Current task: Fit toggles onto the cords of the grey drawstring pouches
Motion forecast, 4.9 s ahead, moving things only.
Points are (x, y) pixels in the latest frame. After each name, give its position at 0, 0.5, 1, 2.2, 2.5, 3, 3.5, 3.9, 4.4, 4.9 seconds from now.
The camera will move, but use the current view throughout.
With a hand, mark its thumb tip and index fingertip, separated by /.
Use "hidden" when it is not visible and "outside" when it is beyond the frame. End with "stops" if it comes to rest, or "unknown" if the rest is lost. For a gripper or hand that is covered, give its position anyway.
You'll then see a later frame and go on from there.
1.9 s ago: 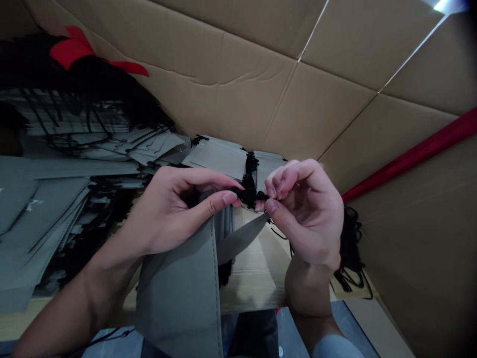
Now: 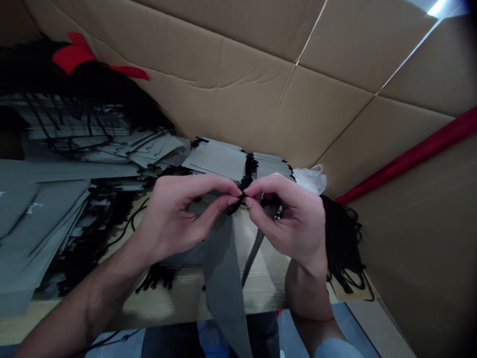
grey drawstring pouch: (224, 273) (214, 261) (212, 277) (218, 269) (218, 275) (218, 288) (194, 293) (179, 269) (146, 227) (164, 224)
grey drawstring pouch: (253, 253) (237, 261) (235, 273) (246, 260) (244, 257) (250, 277) (238, 260) (239, 249) (255, 263) (263, 270)
small black cord toggle: (242, 197) (242, 197) (238, 198) (239, 203) (238, 206) (237, 211) (242, 198) (243, 199) (239, 209) (241, 213)
left hand: (237, 198)/(240, 199) (226, 193)/(238, 201) (221, 196)/(235, 207) (233, 217)/(237, 216) (232, 212)/(238, 218) (230, 221)/(235, 230) (236, 212)/(241, 203) (233, 203)/(238, 213) (225, 208)/(234, 223) (218, 209)/(237, 227)
right hand: (250, 200)/(246, 199) (248, 202)/(244, 199) (239, 206)/(241, 201) (248, 205)/(241, 211) (247, 208)/(241, 212) (243, 218)/(243, 217) (247, 204)/(248, 199) (251, 203)/(254, 195) (236, 219)/(240, 213) (241, 220)/(245, 218)

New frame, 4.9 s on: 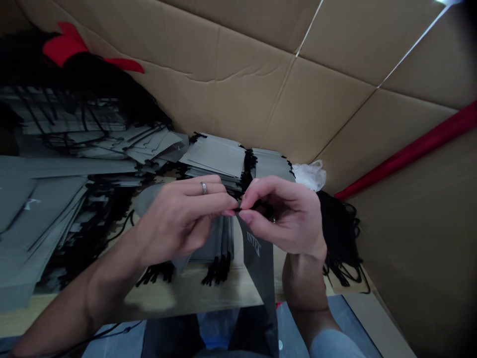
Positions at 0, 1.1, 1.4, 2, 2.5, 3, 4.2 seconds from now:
grey drawstring pouch: (160, 219) (147, 218) (152, 229) (168, 256) (165, 267) (162, 269) (167, 269)
grey drawstring pouch: (259, 264) (262, 269) (267, 270) (250, 255) (250, 265) (229, 265) (229, 249)
small black cord toggle: (238, 208) (239, 201) (238, 200) (233, 201) (236, 200) (233, 183) (231, 181)
left hand: (215, 204)/(234, 221) (231, 202)/(230, 212) (228, 200)/(224, 214) (230, 201)/(225, 216) (233, 198)/(230, 214) (243, 185)/(234, 194) (245, 180)/(234, 188)
right hand: (238, 215)/(242, 213) (238, 210)/(249, 206) (239, 211)/(248, 205) (225, 215)/(236, 201) (228, 211)/(241, 203) (267, 198)/(278, 194) (265, 189)/(276, 191)

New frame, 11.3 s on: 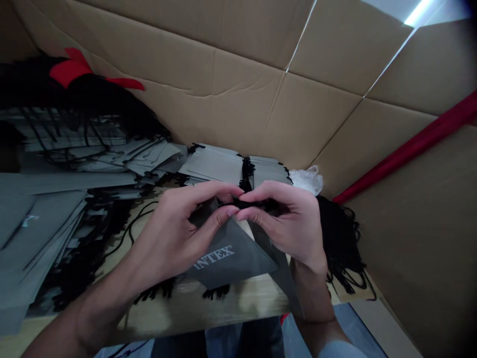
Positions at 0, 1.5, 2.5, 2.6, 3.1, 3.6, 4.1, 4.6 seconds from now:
grey drawstring pouch: (277, 261) (271, 271) (238, 226) (240, 228) (254, 239) (251, 234) stops
grey drawstring pouch: (220, 254) (214, 278) (212, 287) (210, 286) (204, 279) (203, 276) stops
left hand: (235, 206)/(244, 199) (241, 206)/(242, 198) (236, 200)/(236, 193) (236, 199)/(234, 191) (235, 194)/(233, 187) stops
right hand: (232, 212)/(240, 204) (233, 216)/(260, 200) (236, 214)/(242, 199) (241, 207)/(244, 197) (247, 204)/(249, 199) stops

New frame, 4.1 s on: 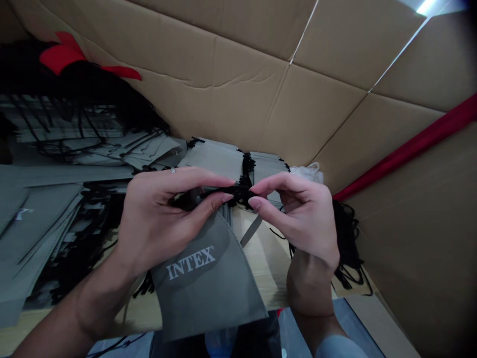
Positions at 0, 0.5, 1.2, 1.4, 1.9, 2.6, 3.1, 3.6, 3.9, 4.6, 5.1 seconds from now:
grey drawstring pouch: (251, 231) (251, 230) (251, 233) (253, 227) (265, 263) (274, 275) (266, 272) (261, 253) (255, 257) (268, 246) (252, 249)
grey drawstring pouch: (201, 271) (200, 271) (200, 273) (200, 273) (208, 258) (202, 250) (217, 242) (211, 275) (203, 266) (218, 278) (224, 268)
small black cord toggle: (239, 193) (239, 194) (240, 195) (238, 190) (240, 194) (235, 197) (235, 201) (234, 199) (230, 202) (242, 198) (240, 194)
left hand: (235, 189)/(234, 184) (238, 190)/(234, 185) (235, 191)/(236, 187) (232, 192)/(235, 184) (238, 196)/(242, 189) (228, 198)/(232, 206) (225, 195)/(231, 206) (227, 195)/(223, 207) (226, 202)/(232, 205) (237, 200)/(235, 198) (234, 196)/(240, 198)
right hand: (248, 198)/(251, 193) (248, 199)/(250, 193) (249, 199)/(250, 194) (258, 192)/(260, 188) (236, 197)/(242, 198) (234, 216)/(237, 194) (236, 208)/(242, 206) (235, 208)/(241, 200) (229, 208)/(234, 205) (244, 202)/(249, 198) (246, 197)/(244, 197)

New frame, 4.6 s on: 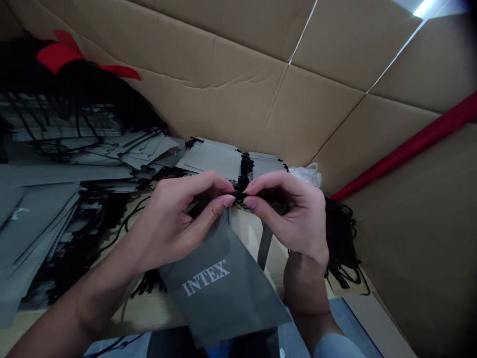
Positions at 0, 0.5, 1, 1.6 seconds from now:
grey drawstring pouch: (265, 247) (249, 249) (250, 259) (238, 253)
grey drawstring pouch: (215, 278) (220, 268) (220, 272) (209, 273)
left hand: (234, 200)/(233, 198) (232, 197)/(237, 199) (218, 203)/(240, 208) (221, 192)/(228, 199)

